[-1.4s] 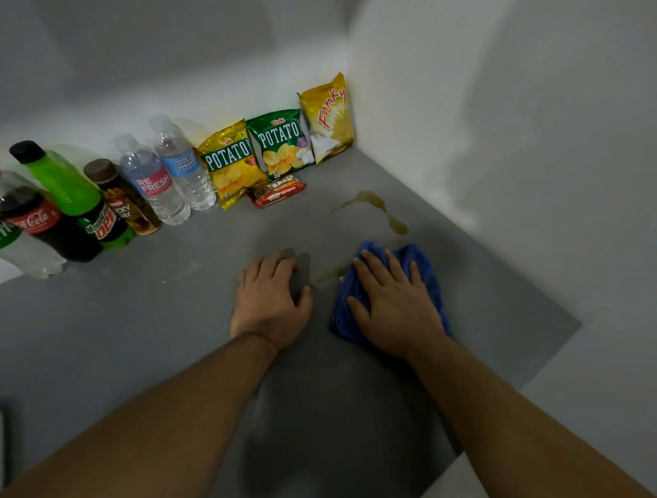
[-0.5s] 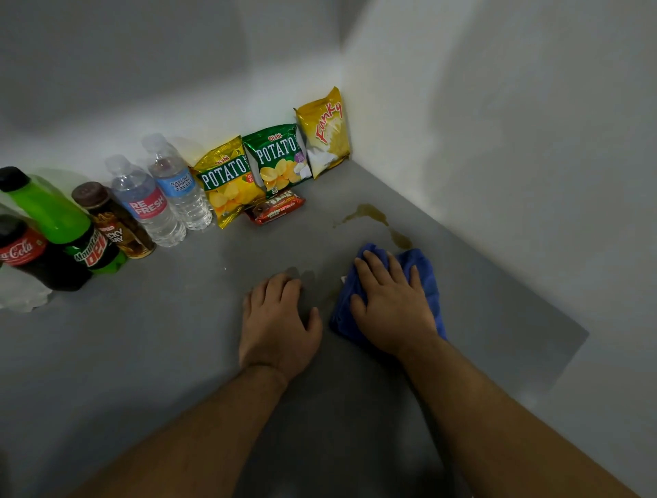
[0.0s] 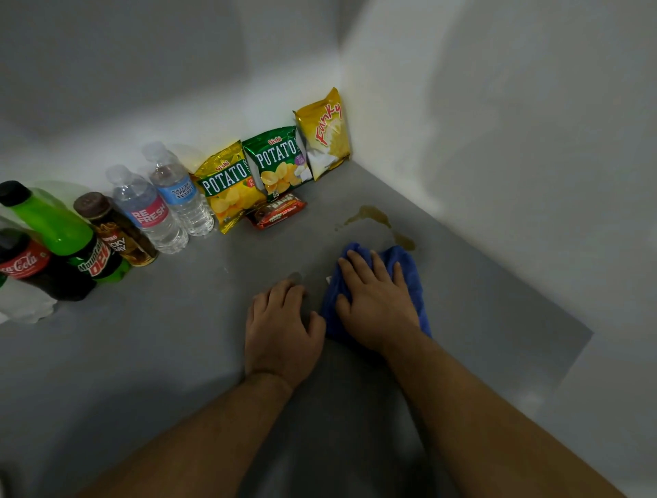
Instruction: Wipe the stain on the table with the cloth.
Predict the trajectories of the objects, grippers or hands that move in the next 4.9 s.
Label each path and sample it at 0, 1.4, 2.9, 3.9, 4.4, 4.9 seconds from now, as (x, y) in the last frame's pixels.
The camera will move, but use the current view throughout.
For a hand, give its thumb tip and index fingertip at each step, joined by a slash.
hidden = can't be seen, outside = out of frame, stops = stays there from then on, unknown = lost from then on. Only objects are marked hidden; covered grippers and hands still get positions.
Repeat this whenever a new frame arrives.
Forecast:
blue cloth: (376, 294) (383, 290) (360, 275) (346, 256) (344, 257) (336, 263)
left hand: (312, 312)/(301, 295) (293, 297)/(290, 272) (292, 295)/(288, 274) (228, 283)/(221, 265) (230, 290)/(220, 271) (305, 274)/(302, 253)
right hand: (340, 289)/(343, 255) (345, 292)/(340, 257) (325, 278)/(323, 246) (312, 267)/(306, 235) (313, 274)/(302, 242) (371, 255)/(362, 240)

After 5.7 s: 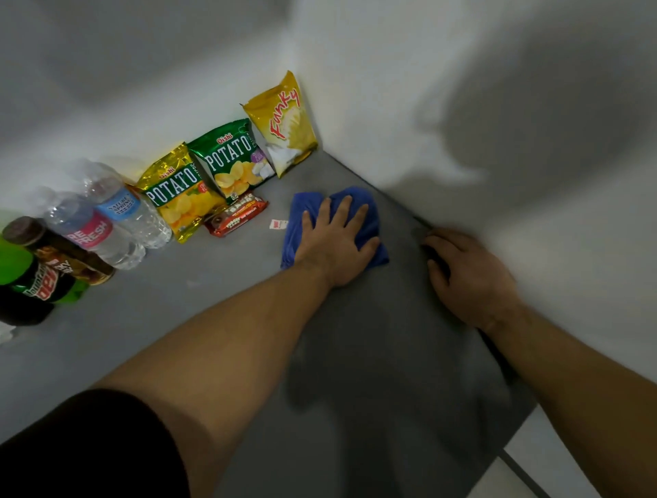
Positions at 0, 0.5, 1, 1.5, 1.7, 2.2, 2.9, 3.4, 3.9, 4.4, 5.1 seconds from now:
blue cloth: (333, 229) (336, 221) (336, 247) (377, 299) (365, 276) (411, 325) (476, 369) (473, 359) (367, 493) outside (63, 412)
left hand: (375, 238)/(362, 206) (377, 229)/(365, 197) (377, 258)/(371, 222) (416, 330)/(424, 283) (409, 297)/(407, 253) (453, 360)/(463, 310) (513, 419)/(538, 388) (247, 451)/(258, 430) outside outside outside
right hand: (432, 264)/(428, 242) (432, 264)/(430, 244) (493, 299)/(493, 284) (519, 313)/(514, 302) (534, 328)/(553, 329) (559, 329)/(531, 342) (602, 363)/(591, 355) (462, 375)/(464, 327) outside/(351, 440) outside (28, 447)/(30, 400)

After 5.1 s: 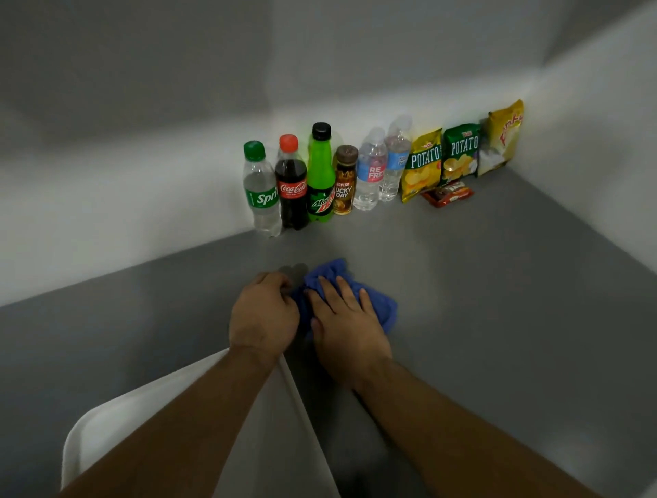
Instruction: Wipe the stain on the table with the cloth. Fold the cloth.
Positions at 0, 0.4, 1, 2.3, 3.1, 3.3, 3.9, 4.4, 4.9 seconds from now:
blue cloth: (342, 299) (381, 252) (422, 277) (469, 479) (502, 490) outside outside outside outside
left hand: (280, 294)/(288, 284) (300, 283)/(301, 269) (351, 292)/(352, 284) (440, 475)/(420, 448) (418, 481)/(423, 444) outside outside outside outside
right hand: (315, 316)/(312, 283) (362, 260)/(358, 239) (407, 292)/(395, 265) (516, 474)/(529, 488) outside/(559, 461) outside/(632, 491) outside outside outside

